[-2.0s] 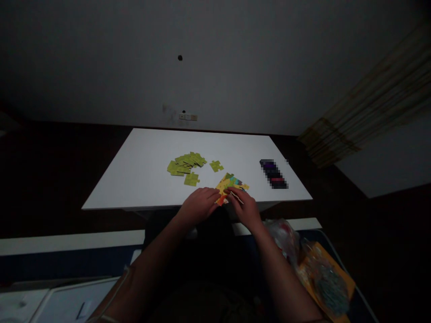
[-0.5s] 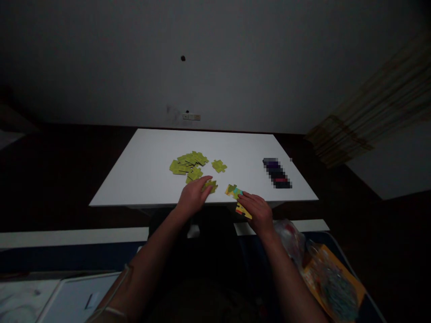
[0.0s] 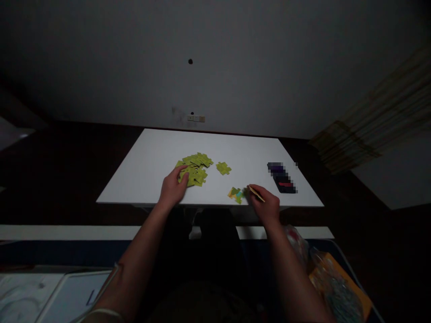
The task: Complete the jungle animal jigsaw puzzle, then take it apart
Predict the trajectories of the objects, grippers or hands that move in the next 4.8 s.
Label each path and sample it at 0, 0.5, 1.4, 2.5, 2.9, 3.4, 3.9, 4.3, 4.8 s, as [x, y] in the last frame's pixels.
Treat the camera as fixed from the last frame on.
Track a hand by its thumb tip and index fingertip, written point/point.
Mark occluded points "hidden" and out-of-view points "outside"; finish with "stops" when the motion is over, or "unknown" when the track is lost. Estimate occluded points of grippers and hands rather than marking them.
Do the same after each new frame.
pile of green-backed puzzle pieces: [195, 166] [195, 166] [220, 170] [209, 173] [208, 174] [206, 172] [199, 169] stops
green-backed puzzle piece: [183, 175] [173, 176] [175, 179] [175, 179] [175, 179] hidden hidden hidden hidden
yellow puzzle piece with green back: [256, 193] [222, 160] [240, 166] hidden hidden hidden hidden hidden hidden
left hand: [186, 173]/[187, 167] [175, 173]/[171, 163] [223, 179]/[223, 165] [212, 177]/[213, 165] [210, 171]/[215, 166] [183, 174]/[193, 169] [217, 175]/[216, 165] [213, 172]/[215, 167] [204, 168]/[198, 160]
right hand: [250, 191]/[247, 187] [218, 161]/[219, 166] [236, 201]/[237, 186] [220, 173]/[214, 165] [214, 186]/[212, 171] [223, 178]/[220, 170] [231, 173]/[230, 164] [223, 179]/[221, 172] [219, 182]/[214, 175]

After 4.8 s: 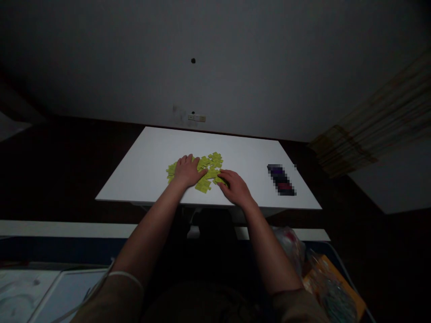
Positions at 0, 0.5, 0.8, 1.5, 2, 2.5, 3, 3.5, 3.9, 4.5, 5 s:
pile of green-backed puzzle pieces: [201, 170] [200, 174] [201, 175] [192, 174] [181, 168] [176, 163] [179, 160] [182, 157] stops
left hand: [205, 169]/[199, 160] [209, 176]/[209, 170] [216, 176]/[219, 173] [190, 179]/[183, 165] [186, 177]/[179, 163] [175, 169]/[170, 157] [176, 168]/[175, 157] [176, 163]/[174, 158] [175, 162]/[173, 158] [169, 161]/[171, 160] [163, 163]/[169, 158]
right hand: [220, 183]/[215, 175] [225, 177]/[222, 171] [224, 178]/[221, 170] [200, 176]/[198, 166] [214, 158]/[214, 151] [196, 158]/[194, 151] [207, 157]/[203, 152] [201, 163]/[202, 157] [202, 162]/[202, 157] [209, 157]/[208, 149] [207, 160]/[205, 157]

